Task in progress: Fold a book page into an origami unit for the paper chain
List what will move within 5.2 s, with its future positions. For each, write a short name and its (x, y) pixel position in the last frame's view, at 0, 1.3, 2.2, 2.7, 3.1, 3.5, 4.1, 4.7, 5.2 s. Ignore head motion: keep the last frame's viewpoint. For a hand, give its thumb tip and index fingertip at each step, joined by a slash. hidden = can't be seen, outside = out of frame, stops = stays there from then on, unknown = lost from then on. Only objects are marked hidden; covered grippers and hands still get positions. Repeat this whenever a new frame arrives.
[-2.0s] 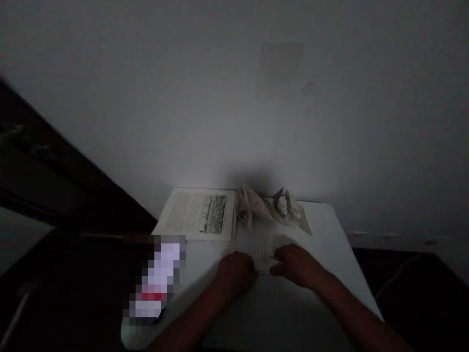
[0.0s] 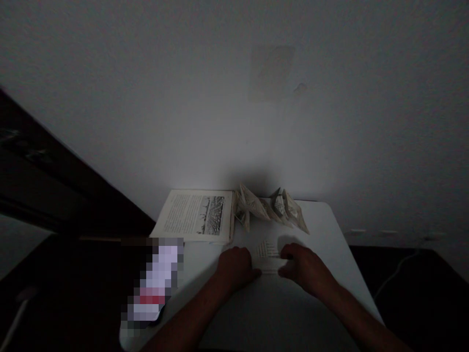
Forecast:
folded printed book page: (267, 261) (262, 259) (271, 262) (264, 258) (261, 260) (255, 265) stops
left hand: (258, 272)/(248, 268) (257, 273)/(249, 273) (235, 273)/(236, 273) (231, 268)/(239, 257) (242, 271)/(247, 270) (245, 276)/(248, 275) (249, 266)/(250, 266) (242, 263)/(241, 263) (241, 261)/(242, 261)
right hand: (285, 271)/(282, 259) (272, 255)/(263, 239) (282, 293)/(272, 294) (269, 274)/(262, 269) (274, 271)/(267, 267) (265, 280)/(257, 273) (263, 279)/(254, 268) (263, 280)/(252, 266) (248, 265)/(254, 265)

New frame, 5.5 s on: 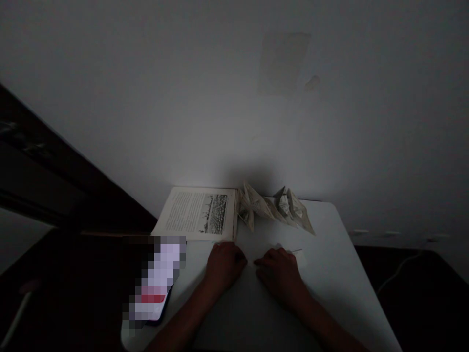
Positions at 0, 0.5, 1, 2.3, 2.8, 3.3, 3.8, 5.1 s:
folded printed book page: (255, 266) (257, 265) (276, 271) (272, 288) (273, 295) (271, 297) (271, 299) (272, 295)
left hand: (244, 260)/(243, 261) (242, 260)/(243, 259) (247, 267)/(246, 264) (273, 267)/(276, 279) (278, 274)/(279, 281) (275, 272)/(278, 284) (276, 273)/(278, 283) (273, 267)/(275, 273)
right hand: (260, 273)/(255, 265) (255, 267)/(256, 266) (293, 256)/(289, 246) (283, 272)/(282, 277) (281, 275)/(287, 279) (282, 265)/(281, 275) (284, 265)/(286, 277) (279, 270)/(280, 273)

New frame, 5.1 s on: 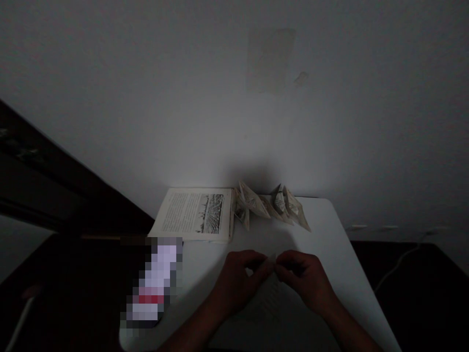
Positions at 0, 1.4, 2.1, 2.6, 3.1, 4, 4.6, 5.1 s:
folded printed book page: (267, 293) (272, 277) (265, 265) (262, 263) (258, 260) (260, 264) (256, 263) (261, 269)
left hand: (269, 265)/(271, 271) (249, 261)/(245, 277) (250, 279)/(254, 256) (251, 277)/(253, 260) (250, 269)/(248, 248) (250, 276)/(247, 249) (247, 276)/(247, 256) (240, 285)/(246, 275)
right hand: (275, 268)/(276, 271) (277, 258)/(274, 248) (287, 283)/(285, 270) (281, 284)/(273, 271) (280, 283)/(273, 273) (280, 275)/(273, 272) (280, 275)/(275, 268) (284, 285)/(277, 281)

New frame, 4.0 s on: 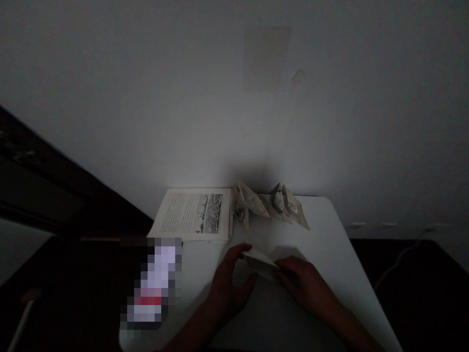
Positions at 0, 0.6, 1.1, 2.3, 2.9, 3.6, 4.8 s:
folded printed book page: (259, 263) (256, 262) (261, 268) (262, 265) (271, 268) stops
left hand: (250, 275)/(246, 249) (247, 275)/(247, 255) (240, 285)/(245, 275) (260, 271)/(262, 251) (267, 269)/(263, 247) (276, 275)/(267, 250) (281, 277)/(266, 249)
right hand: (280, 274)/(273, 271) (280, 274)/(274, 267) (284, 284)/(277, 280) (269, 269)/(264, 250) (279, 250)/(277, 249) (286, 276)/(285, 274) (269, 242)/(271, 243)

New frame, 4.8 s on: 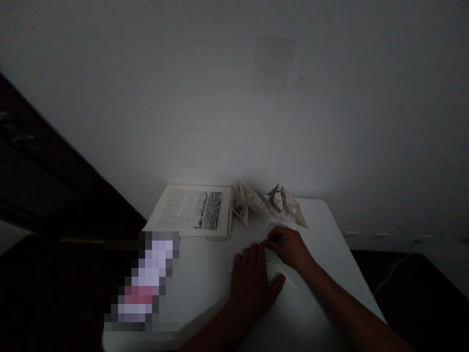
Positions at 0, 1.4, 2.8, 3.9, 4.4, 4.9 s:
folded printed book page: (271, 266) (252, 265) (263, 265) (264, 265) (255, 258) (266, 261)
left hand: (279, 276)/(264, 247) (238, 269)/(241, 273) (240, 270)/(243, 270) (261, 284)/(257, 265) (249, 276)/(245, 249) (262, 289)/(253, 241)
right hand: (267, 241)/(269, 243) (260, 275)/(262, 266) (283, 260)/(282, 256) (272, 280)/(275, 263) (275, 272)/(273, 263) (280, 265)/(276, 279)

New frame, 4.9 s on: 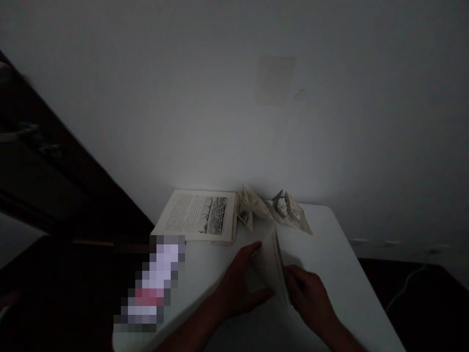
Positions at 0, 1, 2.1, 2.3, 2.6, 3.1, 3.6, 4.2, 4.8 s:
folded printed book page: (270, 266) (268, 294) (259, 263) (258, 262) (258, 266) (260, 271) stops
left hand: (266, 295)/(258, 245) (252, 266)/(256, 259) (238, 250)/(240, 254) (238, 250)/(238, 254) (244, 255)/(242, 259) (260, 267)/(255, 268) (261, 272)/(256, 269) (263, 278)/(259, 249) (262, 276)/(257, 250)
right hand: (284, 270)/(281, 284) (280, 341)/(254, 292) (278, 290)/(282, 249) (279, 276)/(277, 257) (283, 269)/(280, 262) (280, 273)/(280, 262) (280, 272)/(279, 263) (286, 261)/(285, 260) (274, 266)/(273, 267)

